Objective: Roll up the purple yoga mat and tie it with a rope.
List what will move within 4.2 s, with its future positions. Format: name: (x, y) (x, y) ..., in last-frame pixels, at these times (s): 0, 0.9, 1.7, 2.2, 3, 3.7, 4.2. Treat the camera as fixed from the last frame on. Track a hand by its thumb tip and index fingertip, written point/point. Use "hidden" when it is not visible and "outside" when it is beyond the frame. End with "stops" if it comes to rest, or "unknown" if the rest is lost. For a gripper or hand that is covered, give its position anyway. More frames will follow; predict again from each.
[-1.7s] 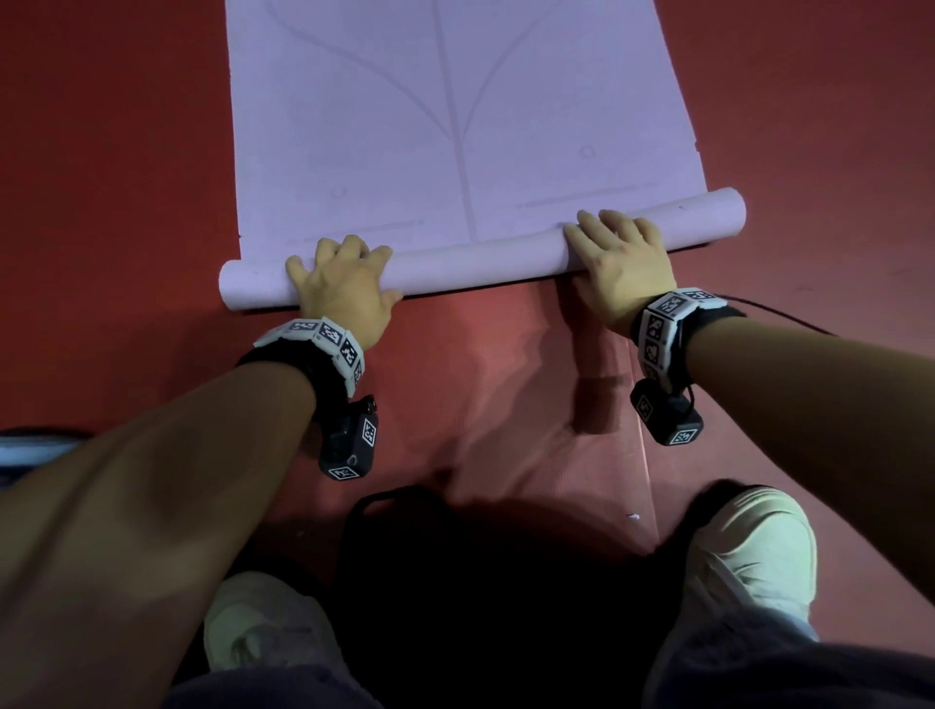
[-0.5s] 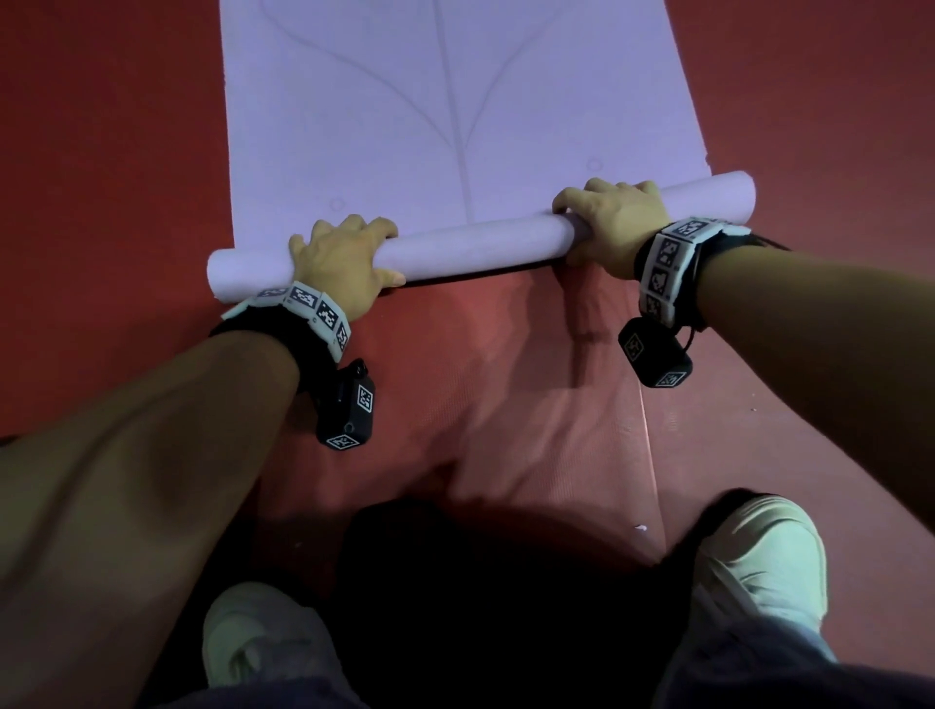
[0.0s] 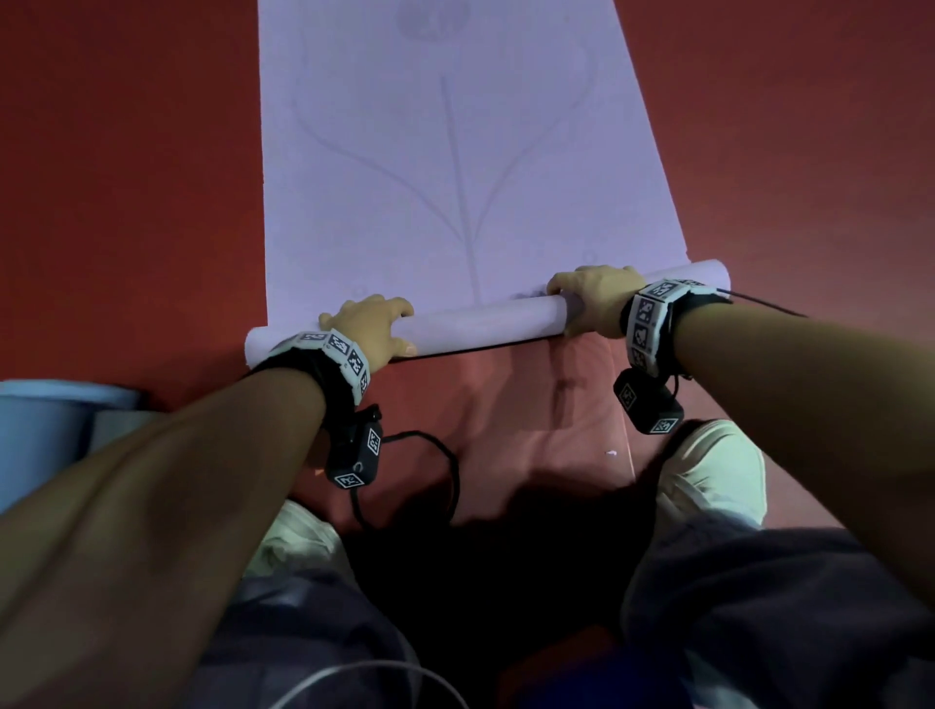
left hand: (414, 346)/(408, 314) (415, 340)/(406, 316) (423, 336)/(406, 306) (415, 316)/(402, 293) (421, 300)/(406, 277) (414, 271)/(400, 259) (402, 248)/(401, 262)
right hand: (568, 328)/(552, 291) (567, 331)/(560, 294) (560, 306)/(548, 268) (551, 309)/(557, 279) (552, 277)/(560, 252) (538, 265)/(549, 234) (537, 255)/(546, 239)

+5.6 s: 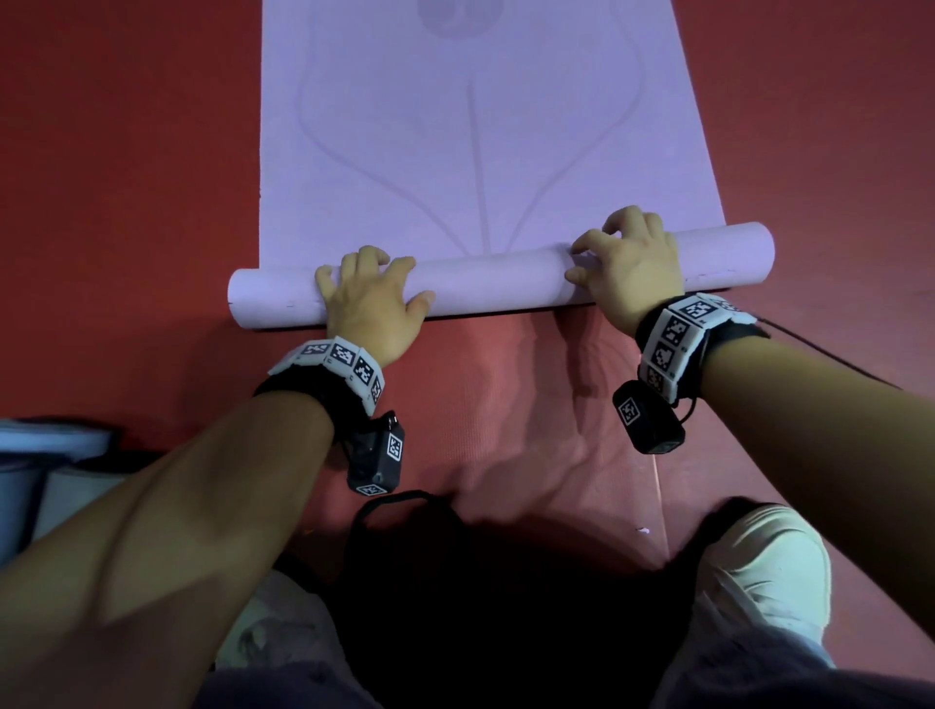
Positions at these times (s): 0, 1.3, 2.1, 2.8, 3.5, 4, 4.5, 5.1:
purple yoga mat: (485, 178) (481, 146) (483, 142) (501, 210) (508, 218) (509, 209) (508, 187) (503, 171)
left hand: (425, 291)/(408, 265) (421, 245)/(405, 211) (385, 259)/(410, 197) (398, 394)/(432, 338) (417, 418)/(431, 347) (413, 381)/(412, 325) (403, 333)/(411, 301) (409, 328)/(411, 292)
right hand: (570, 275)/(580, 255) (567, 272)/(561, 196) (564, 238)/(552, 194) (599, 382)/(578, 327) (598, 398)/(581, 331) (599, 361)/(593, 316) (612, 317)/(596, 292) (593, 325)/(590, 284)

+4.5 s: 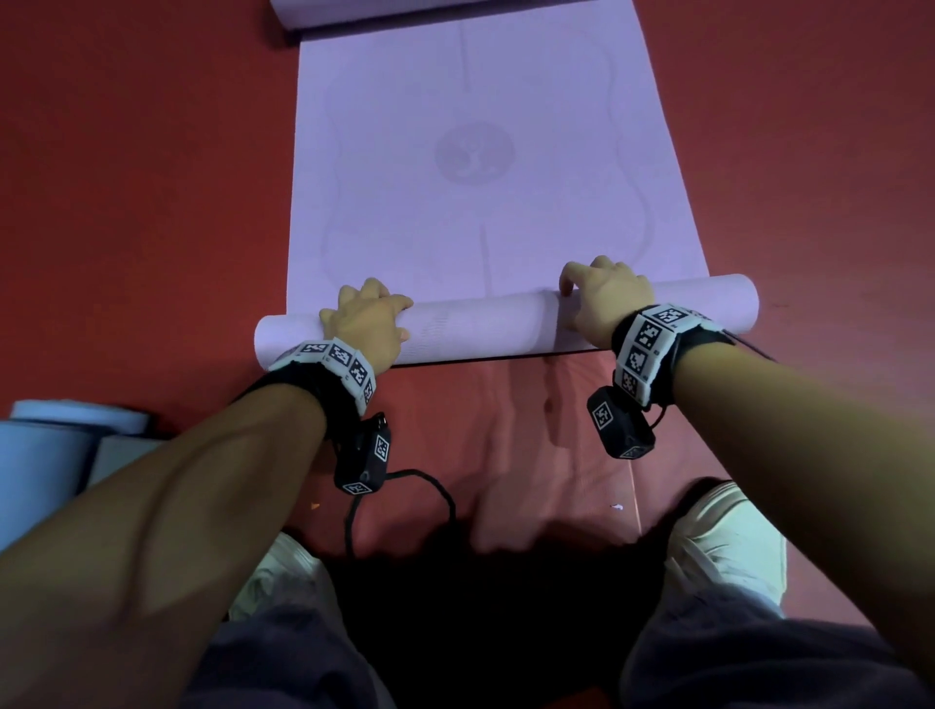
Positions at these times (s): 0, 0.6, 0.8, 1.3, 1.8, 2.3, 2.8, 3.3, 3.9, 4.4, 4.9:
purple yoga mat: (488, 202) (484, 189) (482, 176) (477, 171) (473, 165) (474, 165) (476, 165) (478, 166) (477, 202) (482, 225) (482, 217)
left hand: (400, 327)/(408, 301) (405, 323)/(408, 292) (403, 308)/(413, 287) (426, 314)/(419, 270) (418, 272)/(411, 243) (413, 242)/(411, 238) (401, 276)/(411, 206) (398, 270)/(415, 212) (402, 405)/(421, 341) (442, 421)/(432, 352) (440, 382)/(428, 337)
right hand: (582, 311)/(568, 291) (565, 318)/(563, 284) (567, 322)/(560, 280) (575, 277)/(550, 259) (562, 263)/(559, 263) (554, 290)/(550, 235) (550, 265)/(541, 191) (561, 250)/(539, 205) (562, 394)/(551, 329) (565, 418)/(554, 335) (556, 384)/(546, 322)

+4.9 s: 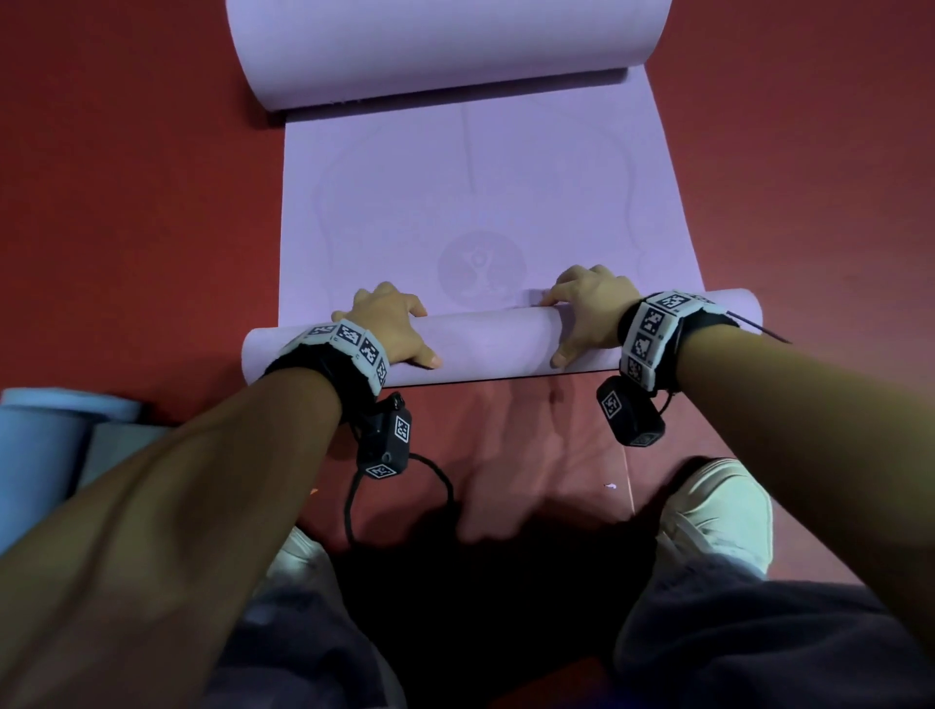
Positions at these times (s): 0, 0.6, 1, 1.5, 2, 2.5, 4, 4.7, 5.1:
purple yoga mat: (478, 202) (477, 192) (476, 183) (474, 175) (471, 163) (470, 156) (469, 143) (486, 233) (485, 240)
left hand: (437, 365)/(424, 322) (435, 313)/(419, 291) (445, 323)/(420, 285) (439, 296)/(416, 269) (436, 264)/(413, 254) (451, 259)/(413, 231) (415, 283)/(421, 201) (423, 401)/(441, 325) (428, 410)/(430, 333)
right hand: (552, 366)/(541, 306) (547, 316)/(558, 285) (547, 289)/(563, 264) (543, 320)/(556, 264) (543, 279)/(562, 241) (539, 235)/(560, 218) (550, 261)/(532, 191) (579, 383)/(551, 312) (575, 391)/(559, 303)

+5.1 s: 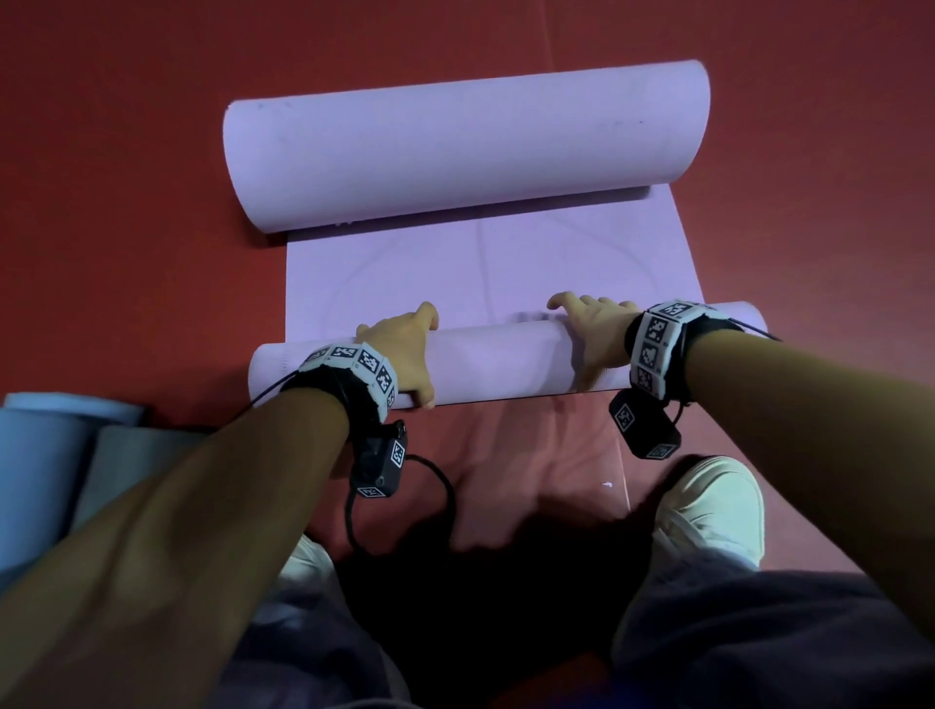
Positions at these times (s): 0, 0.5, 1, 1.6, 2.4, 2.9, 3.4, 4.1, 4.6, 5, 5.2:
purple yoga mat: (484, 246) (484, 238) (482, 231) (482, 220) (481, 208) (475, 197) (474, 190) (502, 295) (498, 274) (496, 258) (496, 251)
left hand: (429, 411)/(430, 335) (430, 387)/(434, 322) (428, 350)/(426, 304) (422, 291)/(417, 278) (436, 317)/(404, 262) (431, 275)/(408, 231) (413, 302)/(408, 218) (428, 414)/(430, 325) (440, 300)/(421, 266) (441, 276)/(423, 244) (444, 275)/(425, 239)
right hand: (572, 391)/(555, 306) (574, 369)/(556, 307) (569, 336)/(565, 295) (568, 298)/(578, 279) (559, 285)/(574, 262) (570, 300)/(565, 221) (564, 282)/(556, 208) (598, 398)/(577, 316) (595, 388)/(578, 299) (591, 360)/(573, 302) (597, 331)/(584, 274)

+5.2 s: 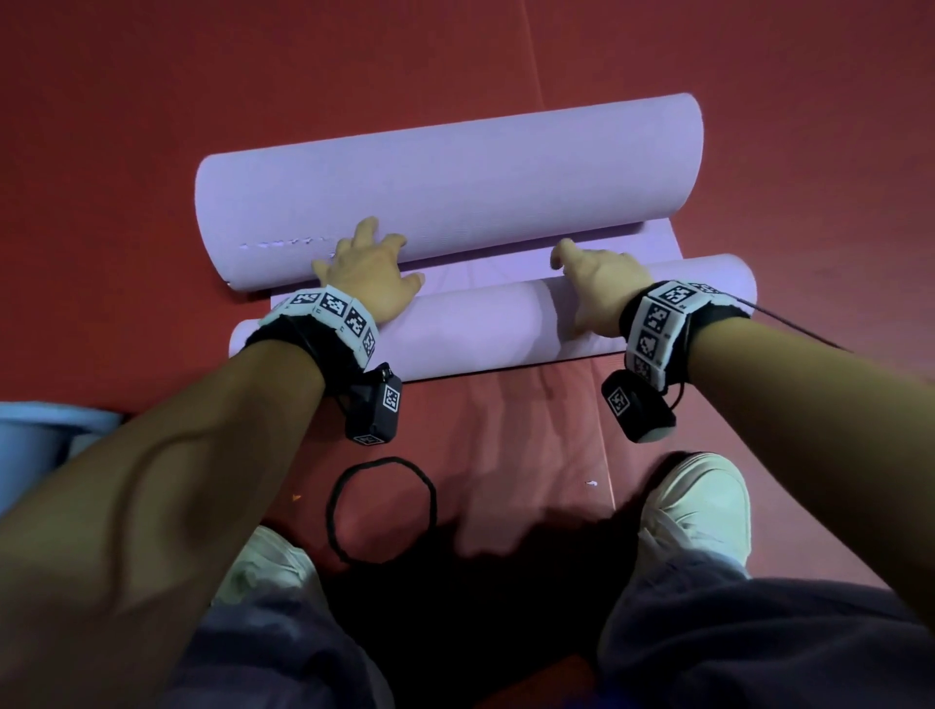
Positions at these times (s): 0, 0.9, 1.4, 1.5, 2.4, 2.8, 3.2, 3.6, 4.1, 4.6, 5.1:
purple yoga mat: (472, 249) (459, 225) (457, 210) (456, 206) (456, 186) (459, 180) (465, 184) (471, 233) (483, 305) (481, 292) (476, 285)
left hand: (419, 275)/(400, 238) (432, 264)/(403, 219) (427, 239)/(395, 200) (426, 236)/(396, 201) (424, 199)/(400, 171) (434, 269)/(418, 190) (410, 290)/(409, 203) (410, 342)/(416, 250) (422, 422)/(430, 322) (418, 416)/(430, 320) (416, 400)/(426, 313)
right hand: (577, 328)/(562, 270) (527, 300)/(548, 259) (539, 277)/(535, 242) (536, 277)/(533, 238) (538, 268)/(520, 184) (533, 260)/(514, 184) (539, 267)/(518, 194) (542, 313)/(522, 240) (562, 391)/(533, 305) (565, 392)/(532, 300) (558, 384)/(534, 300)

